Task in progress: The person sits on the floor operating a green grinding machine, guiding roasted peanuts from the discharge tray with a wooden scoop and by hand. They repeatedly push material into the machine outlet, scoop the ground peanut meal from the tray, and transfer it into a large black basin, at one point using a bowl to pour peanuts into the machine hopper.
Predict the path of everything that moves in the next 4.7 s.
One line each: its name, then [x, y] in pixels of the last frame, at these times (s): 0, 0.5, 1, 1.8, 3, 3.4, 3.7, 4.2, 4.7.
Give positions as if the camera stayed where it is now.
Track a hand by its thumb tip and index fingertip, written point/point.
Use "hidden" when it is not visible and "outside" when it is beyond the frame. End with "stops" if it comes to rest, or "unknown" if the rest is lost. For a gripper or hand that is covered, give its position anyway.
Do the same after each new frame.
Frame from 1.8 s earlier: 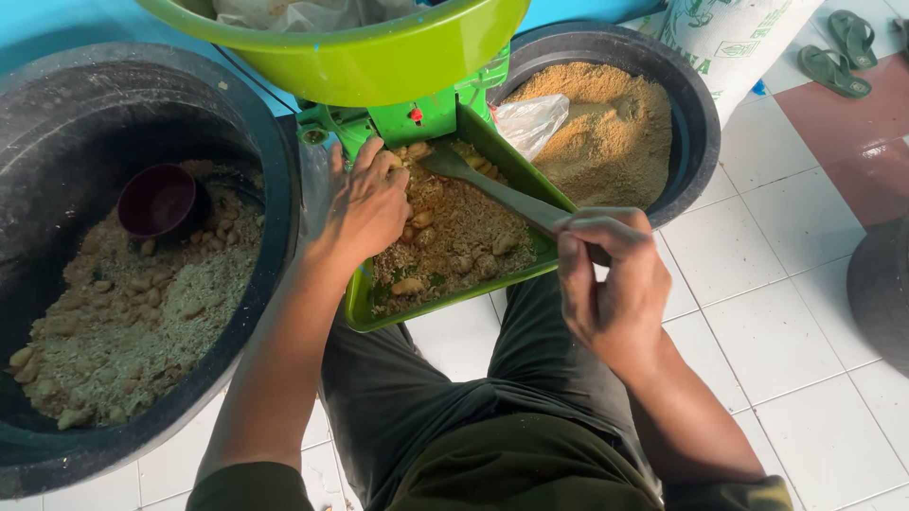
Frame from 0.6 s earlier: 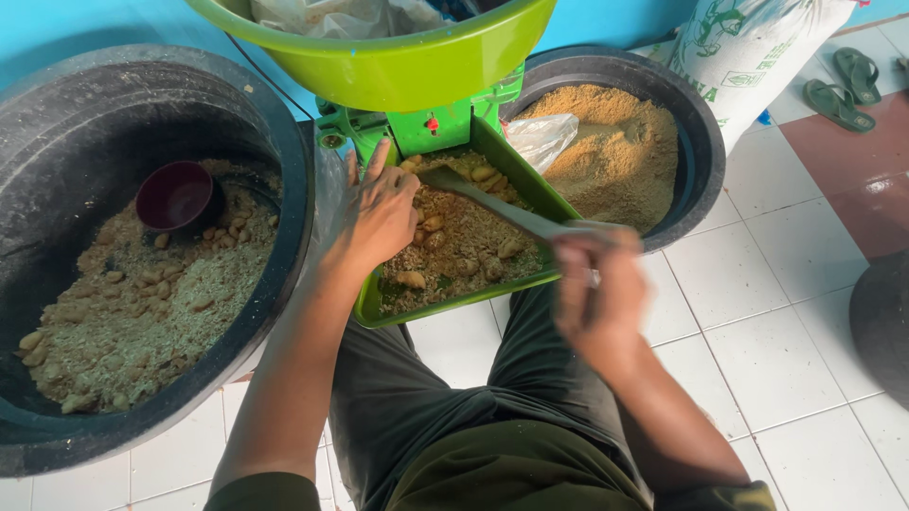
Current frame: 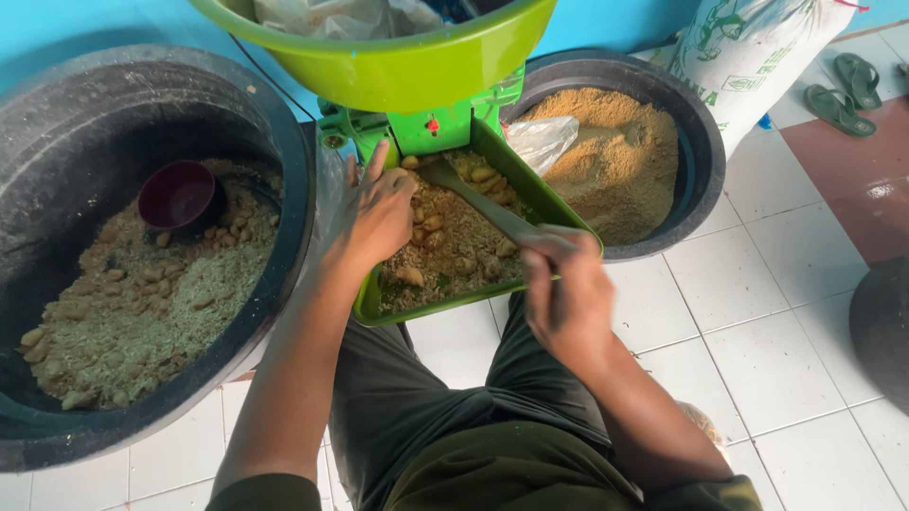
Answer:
left hand: [405, 198]/[417, 182] [402, 208]/[415, 199] [405, 209]/[411, 200] [412, 206]/[417, 198] [422, 220]/[418, 209] [425, 218]/[418, 210] [429, 216]/[429, 208] [429, 220]/[426, 218] [430, 227]/[434, 212]
right hand: [530, 245]/[535, 232] [533, 249]/[542, 240] [525, 256]/[537, 245] [558, 250]/[569, 246] [517, 254]/[519, 243] [548, 244]/[549, 238] [557, 236]/[557, 229] [541, 239]/[549, 235] [521, 231]/[522, 220]

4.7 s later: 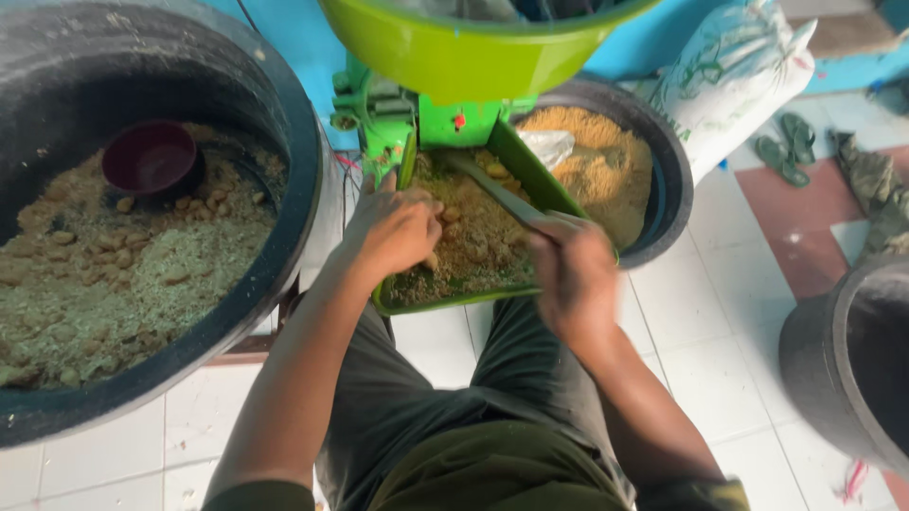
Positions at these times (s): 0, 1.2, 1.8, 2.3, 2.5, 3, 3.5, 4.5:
long wooden spatula: [511, 203] [563, 215] [508, 216] [500, 219] [509, 224] [534, 219] [555, 220] [571, 251]
left hand: [432, 222]/[435, 209] [438, 224]/[442, 220] [436, 223]/[434, 216] [434, 221]/[429, 216] [432, 221]/[426, 219] [433, 220]/[426, 219] [435, 226]/[419, 226] [432, 235]/[416, 238]
right hand: [539, 235]/[545, 223] [641, 238]/[653, 233] [567, 256]/[583, 248] [544, 257]/[561, 251] [558, 250]/[576, 244] [580, 255]/[586, 249] [612, 247]/[622, 243] [668, 271]/[687, 269]

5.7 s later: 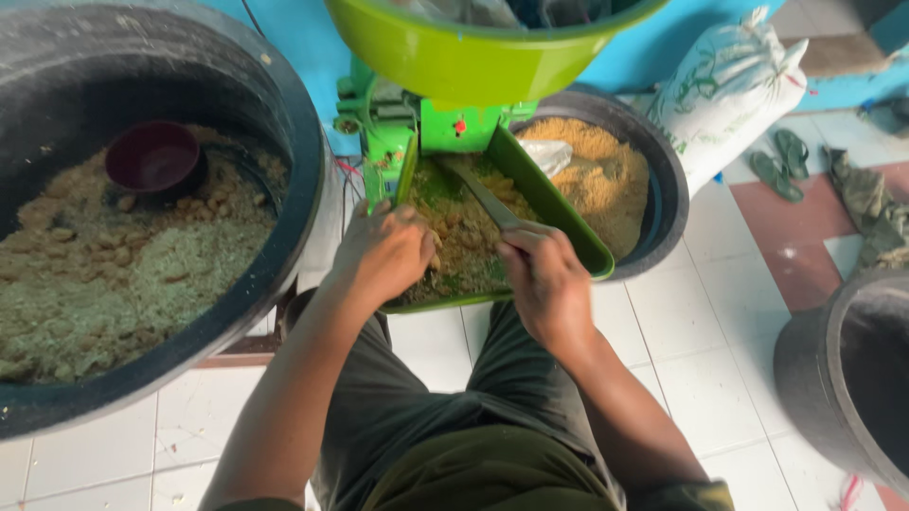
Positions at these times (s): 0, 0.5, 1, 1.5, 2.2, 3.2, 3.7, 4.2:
long wooden spatula: [494, 207] [516, 204] [576, 225] [641, 253] [669, 305] [549, 269] [539, 236] [576, 223]
left hand: [429, 237]/[417, 239] [431, 237]/[419, 237] [432, 245]/[426, 245] [455, 282]/[448, 261] [477, 217]/[472, 214] [439, 207]/[451, 197] [432, 213]/[438, 194] [433, 204]/[451, 184]
right hand: [508, 249]/[519, 239] [540, 247]/[549, 238] [660, 255]/[679, 261] [800, 297]/[814, 293] [857, 345]/[852, 327] [645, 279]/[671, 266] [639, 263]/[651, 260] [651, 253]/[669, 254]

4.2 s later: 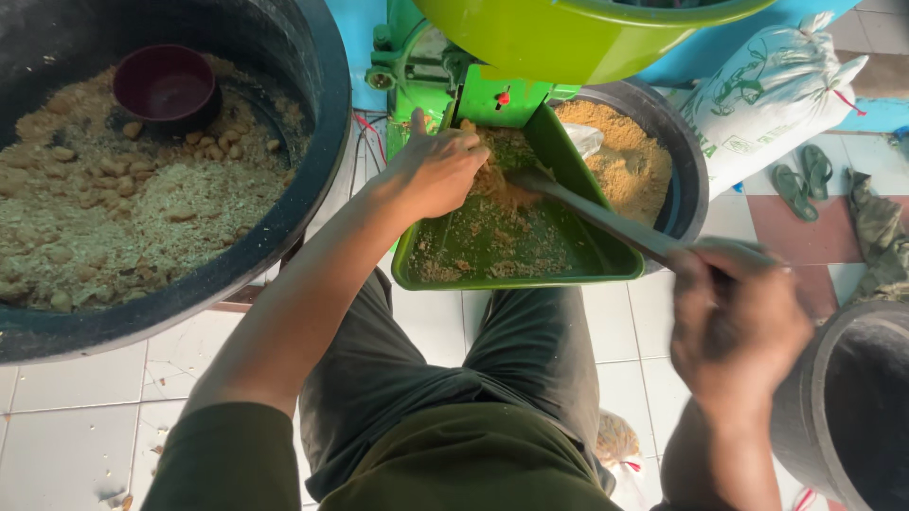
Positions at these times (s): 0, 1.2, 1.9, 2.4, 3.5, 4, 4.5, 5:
long wooden spatula: [611, 221] [586, 211] [567, 196] [541, 183] [558, 189] [529, 192] [525, 184] [568, 211]
left hand: [455, 177]/[476, 158] [456, 174]/[476, 151] [457, 181]/[462, 181] [448, 214]/[467, 211] stops
right hand: [685, 264]/[703, 268] [632, 266]/[646, 257] [597, 260]/[606, 247] [553, 237]/[559, 221] [588, 248]/[586, 222] [557, 254]/[554, 229] [537, 225]/[534, 195] [604, 276]/[597, 243]

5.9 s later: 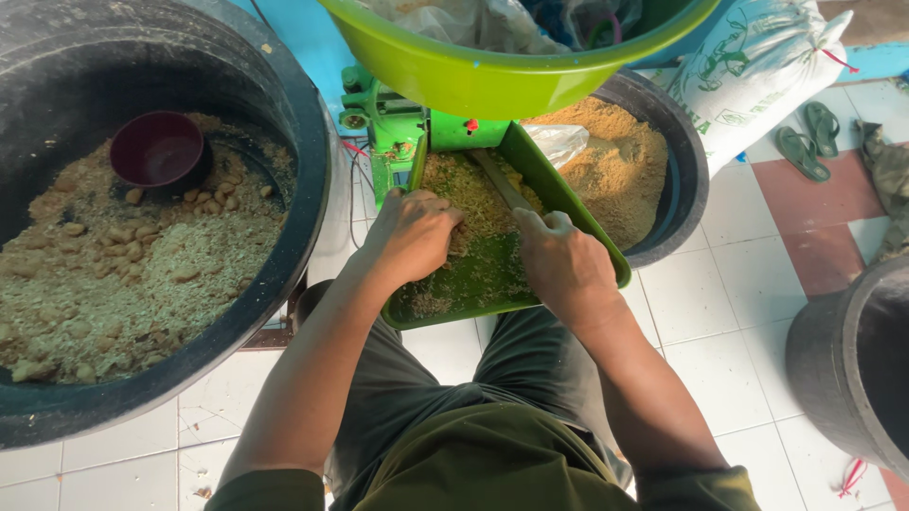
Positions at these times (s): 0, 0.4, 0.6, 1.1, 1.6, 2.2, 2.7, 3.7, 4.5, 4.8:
long wooden spatula: [511, 196] [543, 215] [595, 249] [588, 227] [588, 246] [579, 238] [576, 225] [485, 235] [325, 298] [310, 314]
left hand: [440, 231]/[454, 222] [442, 228]/[454, 224] [443, 227]/[456, 223] [445, 228]/[455, 226] [449, 228]/[453, 228] [448, 227]/[453, 224] [443, 232]/[446, 225] [428, 200]/[441, 184] [363, 249]/[368, 233] [343, 244]/[357, 231]
right hand: [531, 237]/[523, 211] [590, 272]/[579, 242] [696, 322]/[678, 280] [638, 286]/[620, 239] [633, 305]/[616, 264] [620, 300]/[607, 263] [662, 318]/[650, 288] [692, 365]/[653, 341] [557, 252]/[525, 244] [555, 260]/[511, 254]

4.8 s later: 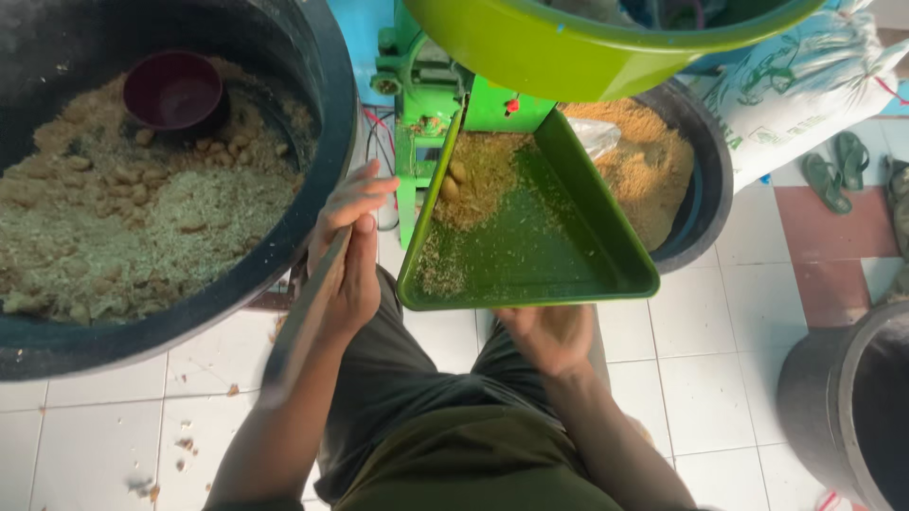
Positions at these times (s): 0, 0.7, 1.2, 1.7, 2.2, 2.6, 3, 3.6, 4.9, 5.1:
long wooden spatula: [321, 284] [364, 289] [649, 262] [571, 297] [611, 259] [637, 218] [607, 229] [595, 220] [542, 219] [525, 214]
left hand: [363, 215]/[380, 203] [389, 225]/[406, 189] [593, 272]/[629, 196] [429, 251]/[432, 174] [442, 247]/[447, 208] [454, 197]/[449, 196] [448, 187]/[440, 196] [456, 184]/[451, 183] [451, 169]/[442, 115] [450, 170]/[443, 118]
right hand: [574, 260]/[531, 248] [457, 324]/[422, 338] [837, 338]/[816, 306] [575, 344]/[603, 294] [675, 282]/[719, 267] [668, 239]/[709, 240] [666, 265]/[702, 268] [631, 263]/[660, 266] [562, 285]/[583, 280] [536, 280]/[554, 273]

